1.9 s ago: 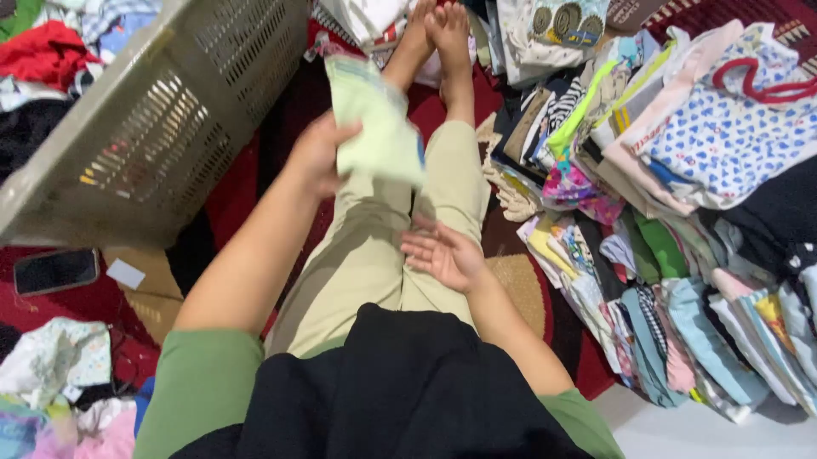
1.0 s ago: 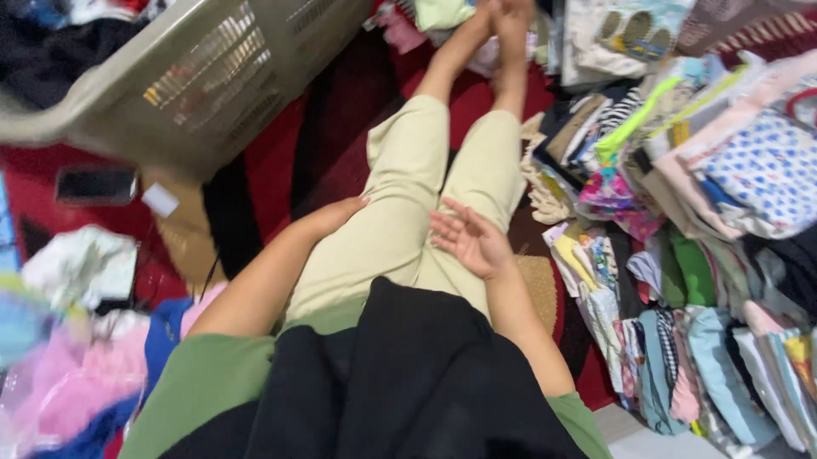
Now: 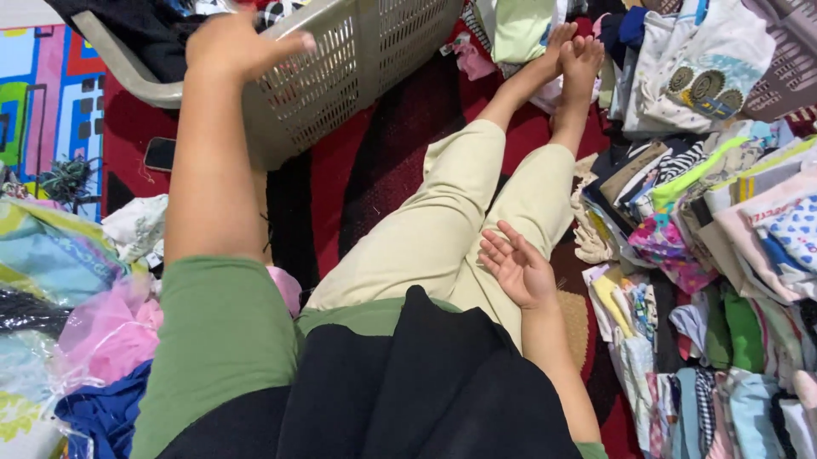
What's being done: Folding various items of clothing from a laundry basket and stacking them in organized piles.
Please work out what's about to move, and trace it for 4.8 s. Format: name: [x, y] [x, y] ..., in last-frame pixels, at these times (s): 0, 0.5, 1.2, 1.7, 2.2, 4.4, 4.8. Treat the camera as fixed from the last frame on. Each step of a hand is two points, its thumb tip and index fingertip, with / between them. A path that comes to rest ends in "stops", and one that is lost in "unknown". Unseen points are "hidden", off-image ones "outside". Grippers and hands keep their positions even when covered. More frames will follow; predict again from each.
grey laundry basket: [287, 70] [292, 35] outside outside outside outside outside
pink shirt with bear print: hidden hidden outside outside [253, 22] hidden [320, 212]
left hand: [318, 57]/[255, 58] [310, 105]/[297, 104] [345, 128]/[312, 108] outside [299, 92]/[248, 86] outside [288, 124]/[275, 103]
right hand: [519, 237]/[499, 225] [452, 221]/[452, 198] [381, 111]/[362, 97] [376, 110]/[356, 96] [383, 109]/[361, 97] [380, 110]/[366, 100] [380, 119]/[365, 103]

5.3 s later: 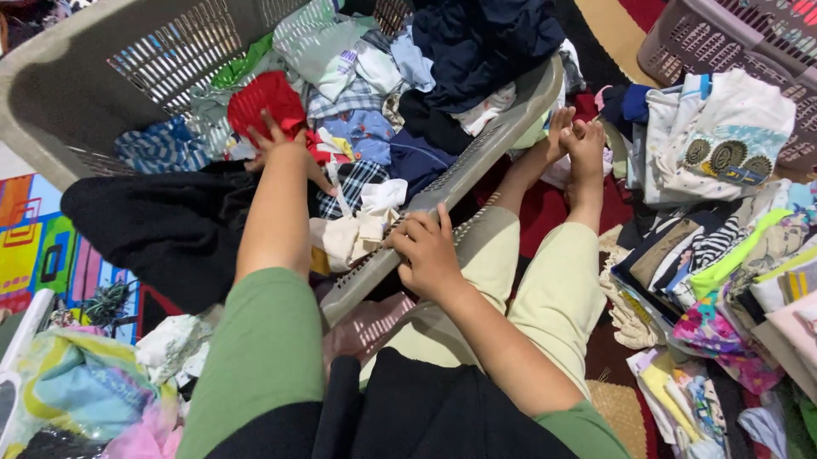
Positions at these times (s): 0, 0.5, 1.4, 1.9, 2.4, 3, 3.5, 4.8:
grey laundry basket: [300, 128] [288, 137] [285, 144] [292, 144] [281, 148] [288, 164] [290, 161] [306, 151]
bunch of red, yellow and plaid clothes: [274, 117] [309, 143] [336, 323] [376, 350] stops
black garment: [160, 229] [160, 229] [160, 229] [160, 229] [277, 298] [336, 336] stops
pale grey-green patterned garment: [214, 115] [214, 115] [214, 115] [214, 115] [214, 115] [214, 115] [254, 103] hidden
left hand: [327, 182]/[306, 125] [306, 168]/[306, 145] [355, 305]/[344, 295] [318, 301]/[250, 258] [337, 367]/[322, 339] [377, 373]/[361, 324] [289, 148]/[248, 98] unknown
right hand: [406, 259]/[389, 250] [390, 239]/[374, 231] [365, 228]/[362, 215] [383, 235]/[365, 224] [375, 229]/[360, 221] [391, 245]/[372, 235] [407, 263]/[385, 246] [384, 237]/[374, 228]

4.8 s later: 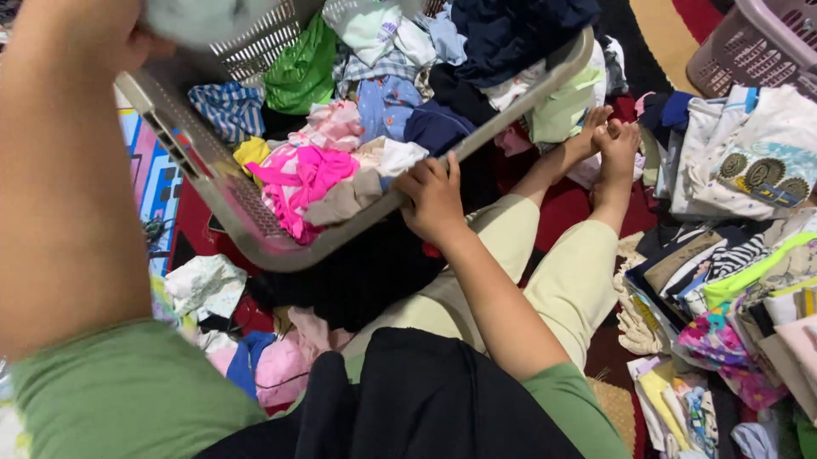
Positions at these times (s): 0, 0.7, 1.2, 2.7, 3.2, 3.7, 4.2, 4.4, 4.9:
grey laundry basket: [345, 108] [310, 108] [318, 102] [439, 98] [356, 157] stops
bunch of blue, checked and mint clothes: [383, 70] [383, 70] [389, 65] hidden [339, 303] [340, 298] [345, 312] [335, 351] [352, 321]
lime green and yellow clothes: hidden hidden hidden hidden [269, 175] [280, 195] [285, 227] [352, 277] [397, 236]
pink top with white frills: hidden hidden hidden hidden [296, 124] [314, 120] [313, 162] [383, 244] [380, 241]
right hand: [407, 206]/[399, 196] [404, 222]/[391, 198] [407, 225]/[394, 206] [354, 162]/[347, 159] [399, 257]/[399, 244] [414, 276]/[409, 264] [414, 284]/[415, 262] [414, 283]/[427, 250] [418, 282]/[422, 261]

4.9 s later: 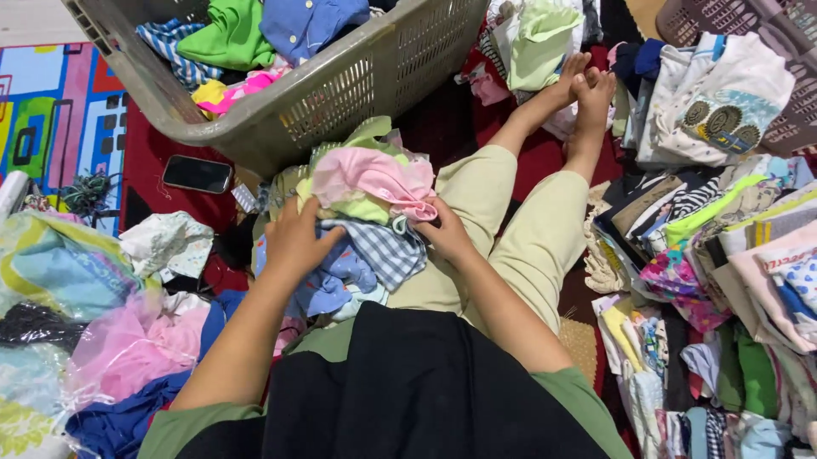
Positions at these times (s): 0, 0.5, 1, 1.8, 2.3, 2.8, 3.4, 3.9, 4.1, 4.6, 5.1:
bunch of blue, checked and mint clothes: [351, 261] [387, 223] stops
pink top with white frills: [373, 181] [476, 208] [591, 145] [540, 226] [527, 229] [555, 256] [606, 280] [522, 257] [522, 257] [629, 178] [513, 245]
left hand: [341, 233]/[319, 206] [429, 239]/[440, 183] [498, 58]/[518, 51] [439, 260]/[439, 253] [448, 252]/[434, 234] [451, 244]/[450, 233] [475, 331]/[475, 318] [470, 265]/[457, 282] [475, 245]/[461, 264] [525, 103]/[521, 91] [417, 285]/[408, 290]
right hand: [413, 224]/[416, 203] [523, 197]/[510, 196] [714, 165]/[772, 128] [580, 367]/[570, 355] [562, 314]/[550, 322] [663, 359]/[642, 340] [724, 233]/[716, 218] [561, 318]/[575, 321] [556, 357]/[550, 371] [737, 262]/[787, 272] [547, 364]/[569, 325]

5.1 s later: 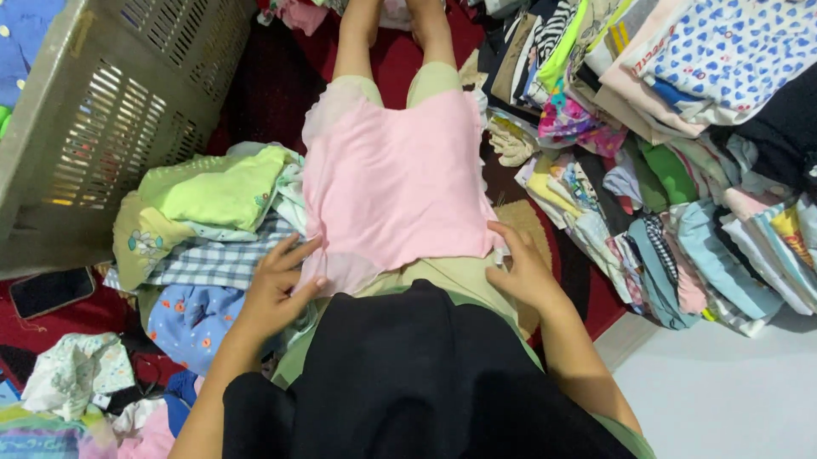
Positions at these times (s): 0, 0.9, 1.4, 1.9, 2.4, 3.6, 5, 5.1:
left hand: [323, 282]/[319, 291] [298, 219]/[301, 189] [306, 215]/[296, 187] [298, 233]/[304, 212] [296, 242]/[297, 218] [363, 238]/[338, 193] [311, 125]/[310, 117] [304, 127]/[301, 124]
right hand: [487, 271]/[489, 225] [506, 206]/[514, 187] [521, 204]/[547, 178] [511, 208]/[509, 187] [512, 214]/[511, 195] [450, 225]/[469, 186] [481, 157]/[481, 150] [491, 156]/[489, 151]

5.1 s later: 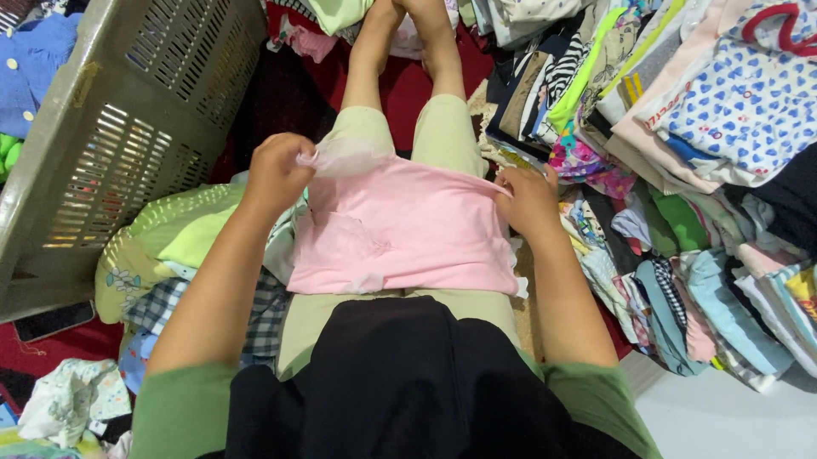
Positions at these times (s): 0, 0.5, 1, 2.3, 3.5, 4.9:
lime green and yellow clothes: [172, 242] [172, 242] [172, 242] [172, 242] [172, 242] [197, 237]
pink top with white frills: [402, 229] [400, 250] [406, 251] [388, 254] outside hidden
left hand: [312, 165]/[309, 163] [299, 278]/[308, 268] [359, 272]/[357, 238] [352, 269]/[333, 224] [399, 268]/[400, 244] [238, 255]/[225, 242]
right hand: [500, 196]/[499, 190] [508, 259]/[501, 255] [490, 246]/[487, 252] [367, 304]/[349, 236] outside [409, 283]/[399, 269]

